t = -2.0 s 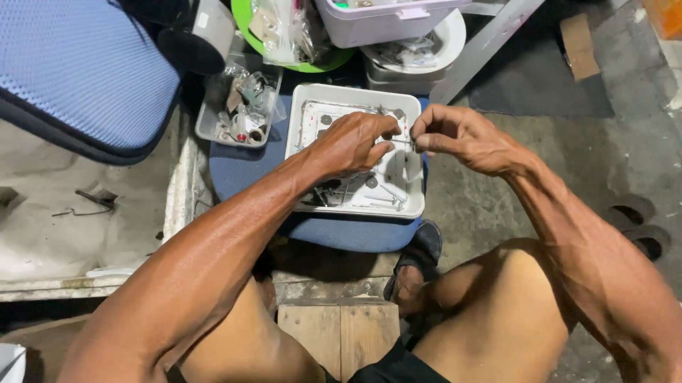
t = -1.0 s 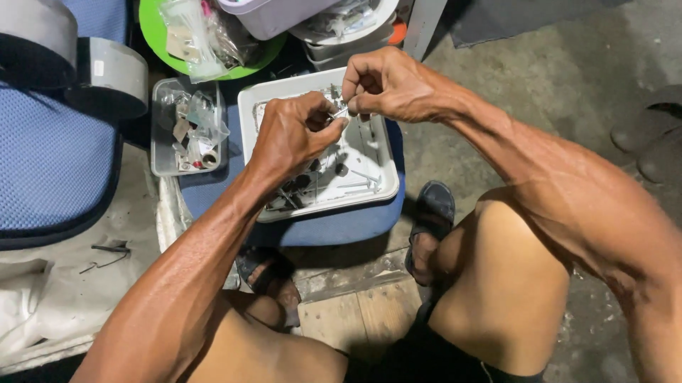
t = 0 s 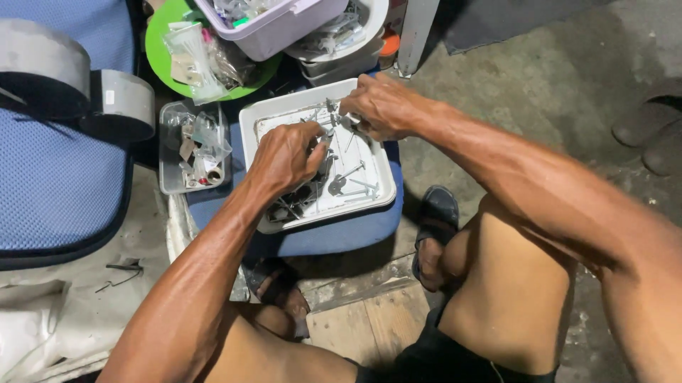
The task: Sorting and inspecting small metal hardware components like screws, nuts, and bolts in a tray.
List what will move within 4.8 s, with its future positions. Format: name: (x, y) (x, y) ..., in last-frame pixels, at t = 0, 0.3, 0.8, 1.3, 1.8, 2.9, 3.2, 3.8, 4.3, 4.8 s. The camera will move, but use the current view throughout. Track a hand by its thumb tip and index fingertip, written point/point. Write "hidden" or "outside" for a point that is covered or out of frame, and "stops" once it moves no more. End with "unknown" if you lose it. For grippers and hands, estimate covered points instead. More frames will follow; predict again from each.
silver roofing nail: hidden hidden (334, 117) (313, 116) (326, 123) hidden hidden hidden hidden hidden
left hand: (321, 142)/(324, 136) (326, 147)/(327, 144) (325, 123)/(331, 131) (322, 126)/(316, 94) (304, 137)/(296, 118) (319, 128)/(320, 120) (315, 125)/(320, 131) (316, 131)/(305, 128) (297, 137)/(297, 123) (301, 124)/(304, 117)
right hand: (363, 128)/(355, 123) (362, 138)/(352, 126) (348, 116)/(344, 105) (313, 116)/(323, 108) (327, 124)/(337, 128) (337, 108)/(329, 104) (325, 122)/(323, 120) (333, 110)/(342, 116) (345, 122)/(330, 100) (333, 111)/(329, 106)

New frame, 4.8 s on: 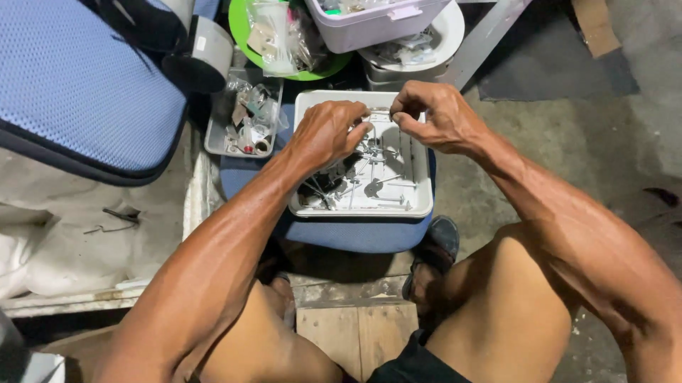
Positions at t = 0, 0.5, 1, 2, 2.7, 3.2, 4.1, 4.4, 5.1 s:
silver roofing nail: (380, 111) (390, 119) (379, 124) (418, 140) (414, 149) (394, 138) (392, 136) hidden hidden
left hand: (364, 122)/(367, 116) (374, 127)/(376, 126) (372, 139)/(373, 133) (363, 144)/(365, 143) (341, 181)/(342, 177) (366, 137)/(366, 132) (368, 132)/(371, 131) (347, 163)/(352, 160) (350, 142)/(351, 145)
right hand: (398, 118)/(396, 113) (406, 117)/(399, 111) (381, 125)/(383, 124) (432, 134)/(426, 135) (423, 149)/(418, 145) (406, 144)/(398, 135) (397, 139)/(399, 132) (404, 144)/(397, 138) (403, 145)/(401, 147)

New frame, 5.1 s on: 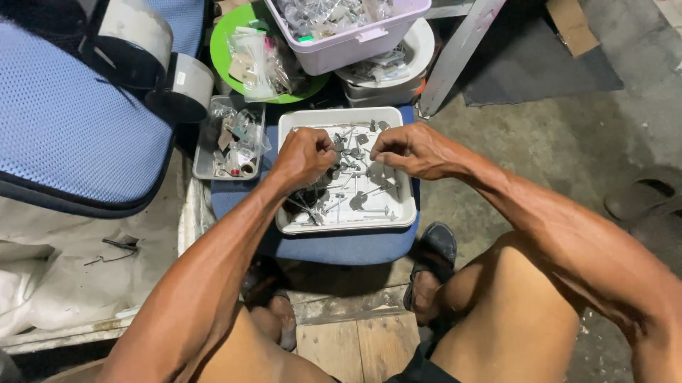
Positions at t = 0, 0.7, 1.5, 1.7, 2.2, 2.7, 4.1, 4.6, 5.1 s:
silver roofing nail: hidden hidden hidden hidden hidden (362, 164) (361, 124) (372, 136) hidden
left hand: (331, 157)/(332, 160) (345, 158)/(349, 159) (357, 200)/(354, 192) (358, 214)/(356, 202) (335, 166)/(338, 166) (342, 162)/(345, 160) (354, 126)/(361, 120) (362, 137)/(366, 130) (357, 208)/(361, 204)
right hand: (377, 157)/(376, 159) (366, 164)/(366, 166) (382, 134)/(387, 126) (391, 169)/(386, 165) (386, 168)/(385, 161) (371, 169)/(369, 164) (371, 125)/(369, 128) (374, 143)/(373, 127) (394, 174)/(389, 168)

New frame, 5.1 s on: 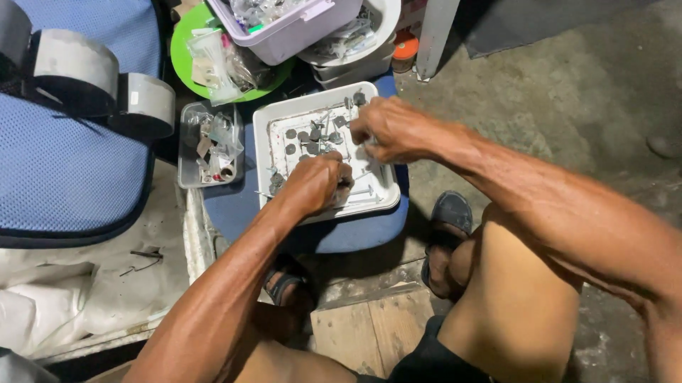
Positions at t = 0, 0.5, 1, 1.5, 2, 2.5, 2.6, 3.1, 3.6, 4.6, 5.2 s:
silver roofing nail: hidden hidden (343, 147) (336, 134) (349, 122) hidden hidden hidden hidden hidden hidden
silver flat-head nail: (361, 191) (361, 191) (361, 191) (361, 191) (361, 191) (361, 168) (361, 162) (361, 134) (360, 109) (338, 131) (332, 138)
left hand: (341, 194)/(345, 189) (338, 175)/(340, 174) (319, 141)/(321, 135) (332, 139)/(336, 133) (324, 132)/(326, 128) (322, 142)/(329, 138) (324, 135)/(330, 130) (333, 118)/(339, 120) (330, 119)/(333, 115) (335, 128)/(338, 125) (324, 138)/(328, 131)
right hand: (371, 154)/(366, 149) (360, 146)/(362, 142) (348, 153)/(355, 152) (340, 136)/(344, 139) (352, 129)/(352, 121) (372, 189)/(368, 187) (374, 195)/(368, 191) (369, 145)/(374, 141) (372, 127)/(376, 126) (341, 127)/(349, 130) (337, 139)/(333, 131)

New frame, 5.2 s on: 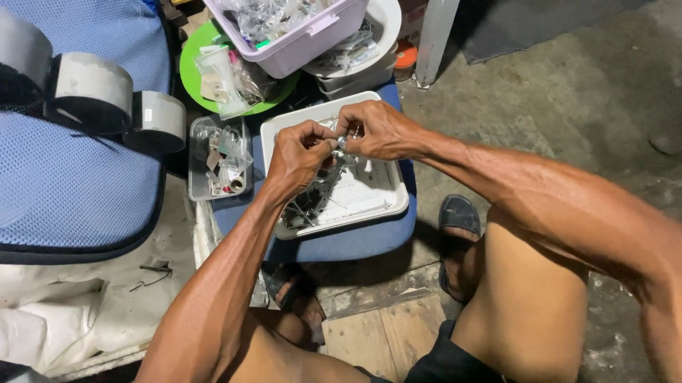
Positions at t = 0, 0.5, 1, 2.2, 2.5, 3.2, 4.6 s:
left hand: (332, 144)/(336, 138) (315, 180)/(313, 175) (306, 149)/(308, 150) (318, 144)/(323, 143) (330, 146)/(334, 144) (321, 168)/(322, 169) (325, 150)/(326, 143)
right hand: (344, 145)/(341, 137) (363, 157)/(357, 154) (349, 162)/(350, 157) (342, 150)/(340, 147) (342, 147)/(340, 145) (350, 180)/(340, 181) (338, 146)/(345, 143)

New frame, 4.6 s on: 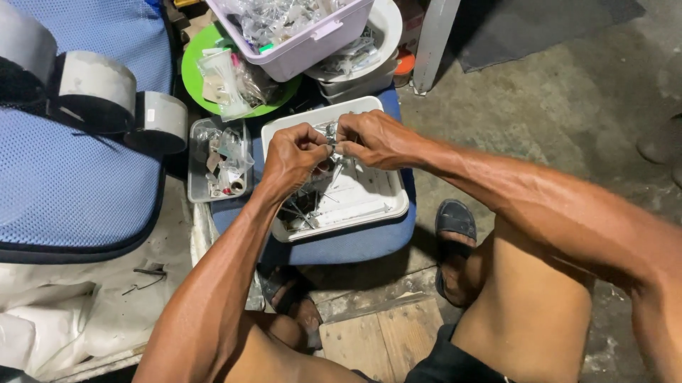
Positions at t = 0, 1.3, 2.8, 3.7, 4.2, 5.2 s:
left hand: (326, 152)/(328, 145) (330, 170)/(325, 162) (321, 141)/(323, 134) (302, 156)/(300, 157) (318, 152)/(323, 152) (330, 154)/(334, 152)
right hand: (340, 149)/(347, 145) (370, 163)/(368, 161) (335, 149)/(331, 138) (389, 209)/(386, 209) (354, 163)/(354, 164) (351, 158)/(353, 165)

